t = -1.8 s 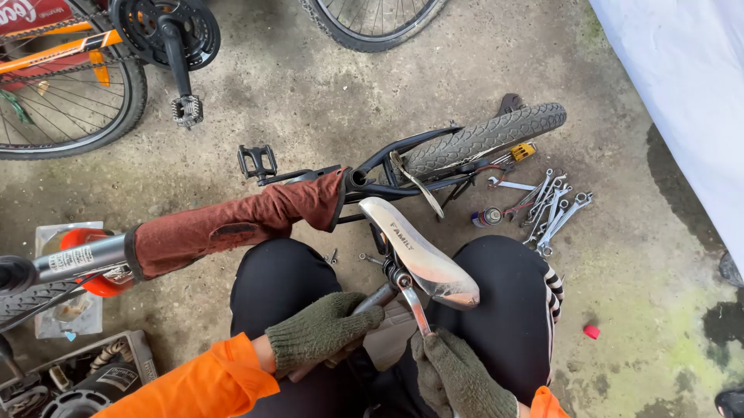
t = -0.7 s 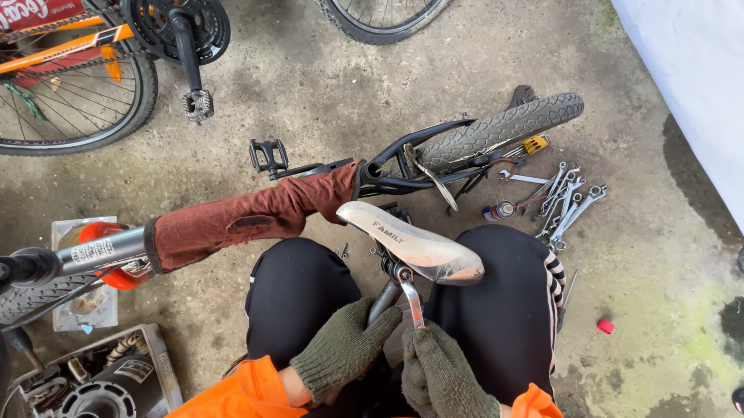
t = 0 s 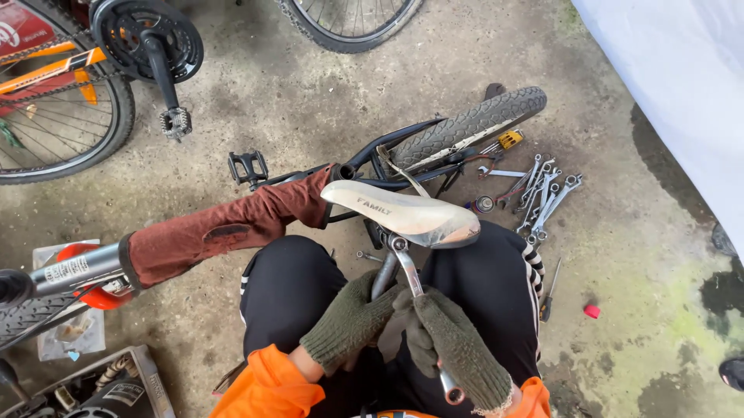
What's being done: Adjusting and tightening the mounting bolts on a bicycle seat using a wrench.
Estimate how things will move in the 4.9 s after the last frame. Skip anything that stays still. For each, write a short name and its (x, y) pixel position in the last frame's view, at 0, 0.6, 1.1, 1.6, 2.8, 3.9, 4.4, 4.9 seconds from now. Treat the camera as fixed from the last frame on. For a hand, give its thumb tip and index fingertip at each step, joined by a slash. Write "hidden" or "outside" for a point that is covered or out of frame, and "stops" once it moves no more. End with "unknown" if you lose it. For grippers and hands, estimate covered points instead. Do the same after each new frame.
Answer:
white bicycle saddle with metal seat post: (399, 223) (390, 218) (363, 220) (347, 230) (357, 229) (368, 234) (368, 240) (339, 261)
silver double-ended ring wrench: (423, 308) (426, 298) (411, 307) (406, 306) (406, 301) (421, 290) (412, 306) (396, 338)
left hand: (403, 294)/(402, 295) (391, 290)/(389, 287) (370, 292)/(371, 288) (353, 301)/(356, 292) (359, 302)/(362, 300) (367, 307)/(367, 300) (362, 310)/(364, 310) (330, 341)/(330, 346)
right hand: (422, 302)/(398, 305) (425, 302)/(419, 313) (405, 323)/(398, 309) (402, 310)/(394, 314) (391, 294)/(411, 315) (425, 275)/(412, 296) (416, 318)/(407, 306) (401, 349)/(393, 375)

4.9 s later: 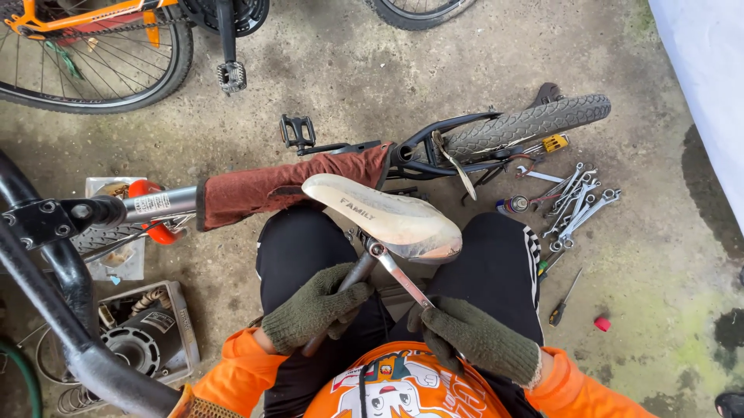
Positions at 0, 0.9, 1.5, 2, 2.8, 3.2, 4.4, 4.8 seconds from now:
white bicycle saddle with metal seat post: (381, 223) (376, 217) (377, 208) (379, 195) (358, 205) (351, 202) (380, 216) (372, 214)
silver double-ended ring wrench: (423, 302) (413, 300) (409, 294) (405, 283) (412, 281) (419, 306) (456, 261) (444, 269)
left hand: (364, 294)/(362, 298) (353, 274)/(358, 290) (358, 266)/(363, 287) (372, 256)/(371, 277) (371, 270)/(372, 278) (370, 266)/(375, 274) (381, 286)/(384, 282) (379, 286)/(378, 287)
right hand: (427, 312)/(415, 334) (422, 312)/(416, 328) (417, 307)/(412, 324) (409, 299)/(403, 312) (421, 299)/(414, 299) (427, 320)/(421, 333) (473, 272)/(459, 284) (451, 276)/(449, 297)

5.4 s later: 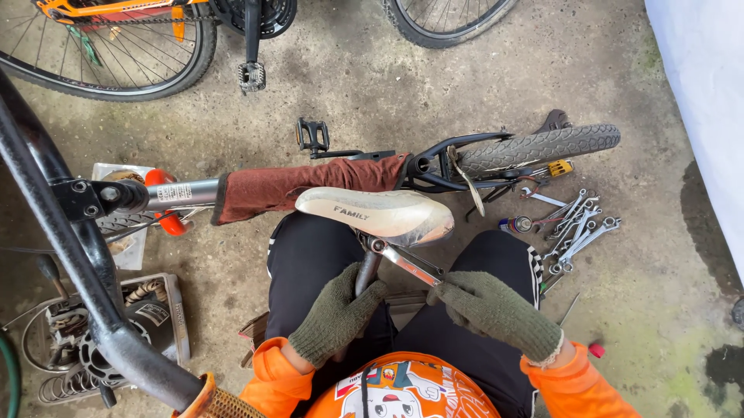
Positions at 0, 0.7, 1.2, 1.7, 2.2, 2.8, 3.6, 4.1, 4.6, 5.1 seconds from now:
white bicycle saddle with metal seat post: (375, 221) (384, 226) (388, 228) (398, 231) (395, 228) (393, 226) (403, 234) (403, 236) (403, 240) (410, 258)
silver double-ended ring wrench: (439, 282) (448, 284) (444, 291) (441, 293) (438, 288) (434, 289) (439, 305) (438, 317) (433, 320) (429, 335)
left hand: (380, 292)/(380, 286) (384, 297)/(375, 300) (384, 298)/(376, 298) (388, 301)/(388, 294) (387, 300)/(388, 293) (387, 299)/(390, 289) (384, 301)/(386, 300) (384, 302)/(388, 303) (381, 306)/(378, 311) (377, 320)/(377, 320)
right hand: (442, 287)/(436, 309) (455, 289)/(454, 304) (444, 297)/(435, 293) (425, 294)/(422, 267) (422, 289)/(423, 269) (415, 290)/(417, 268) (424, 289)/(431, 316) (423, 290)/(398, 299) (419, 298)/(409, 305) (428, 336)/(411, 345)

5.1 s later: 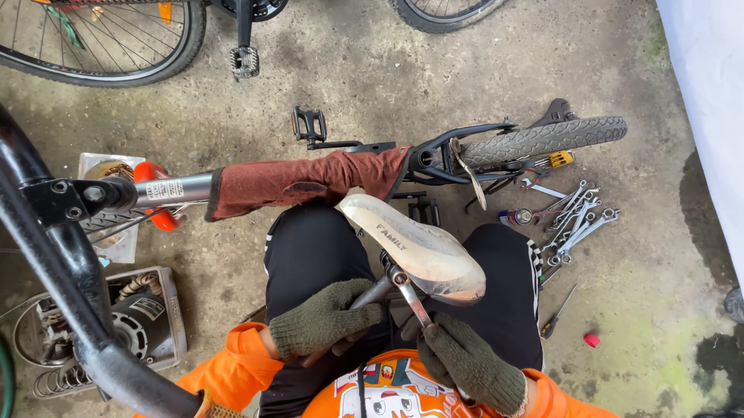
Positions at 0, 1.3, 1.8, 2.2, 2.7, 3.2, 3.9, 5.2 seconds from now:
white bicycle saddle with metal seat post: (410, 253) (415, 246) (414, 235) (417, 232) (415, 187) (421, 147) (412, 162) (411, 182)
silver double-ended ring wrench: (429, 330) (427, 318) (431, 310) (446, 306) (472, 291) (444, 282) (443, 281) (465, 275)
left hand: (377, 317)/(377, 316) (381, 304)/(381, 314) (391, 297)/(390, 308) (403, 298)/(396, 296) (413, 262)/(408, 263) (419, 243)/(418, 209) (433, 252)/(369, 189) (428, 275)/(381, 212)
right hand: (429, 331)/(411, 340) (417, 332)/(415, 325) (427, 307)/(420, 325) (438, 320)/(431, 303) (466, 275)/(458, 273) (436, 269)/(424, 265) (433, 269)/(424, 263) (452, 272)/(441, 259)

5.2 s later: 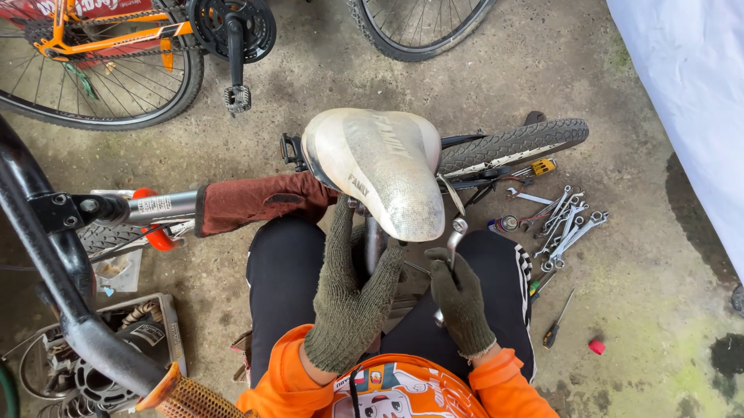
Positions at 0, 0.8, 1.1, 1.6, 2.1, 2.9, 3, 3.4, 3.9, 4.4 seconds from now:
white bicycle saddle with metal seat post: (374, 171) (387, 189) (391, 192) (401, 183) (441, 193) (409, 200) (405, 201) (382, 215) (349, 223) (329, 229)
silver double-ended ring wrench: (449, 271) (455, 283) (459, 275) (466, 263) (517, 213) (485, 229) (473, 232) (421, 271) (392, 275) (367, 276)
left hand: (397, 256)/(350, 200) (400, 272)/(362, 219) (400, 268)/(369, 225) (411, 278)/(384, 238) (417, 290)/(410, 244) (404, 280)/(405, 241) (399, 279)/(400, 242) (372, 287)/(372, 255) (335, 300)/(337, 259) (310, 307)/(316, 264)
right hand: (436, 268)/(425, 256) (455, 277)/(446, 260) (456, 280)/(449, 262) (455, 290)/(462, 253) (468, 234)/(513, 190) (455, 243)/(489, 210) (461, 248)/(473, 228) (411, 271)/(409, 262) (379, 277)/(380, 281) (352, 276)/(376, 291)

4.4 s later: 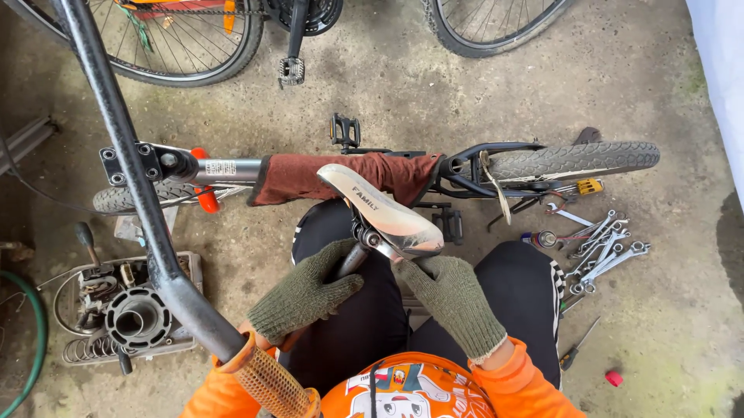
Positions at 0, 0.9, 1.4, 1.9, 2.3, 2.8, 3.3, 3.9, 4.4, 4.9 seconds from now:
white bicycle saddle with metal seat post: (377, 215) (376, 215) (388, 248) (404, 259) (409, 254) (413, 263) (413, 253) (473, 222) (539, 215) (541, 215)
silver double-ended ring wrench: (409, 268) (409, 283) (422, 321) (429, 332) (432, 328) (430, 333) (436, 322) (488, 280) (529, 268) (536, 268)
left hand: (349, 290)/(358, 248) (344, 282)/(344, 250) (349, 312)/(359, 287) (348, 339)/(350, 336) (356, 325)/(348, 329) (357, 332)/(348, 334) (363, 330)/(361, 333) (422, 295)/(414, 287) (454, 253)/(453, 237) (458, 262)/(460, 241)
right hand: (396, 266)/(415, 284) (412, 284)/(390, 292) (426, 320)/(412, 334) (433, 331)/(417, 343) (431, 322)/(418, 334) (436, 329)/(425, 342) (439, 324)/(430, 340) (477, 285)/(472, 281) (518, 274)/(515, 265) (532, 263)/(534, 265)

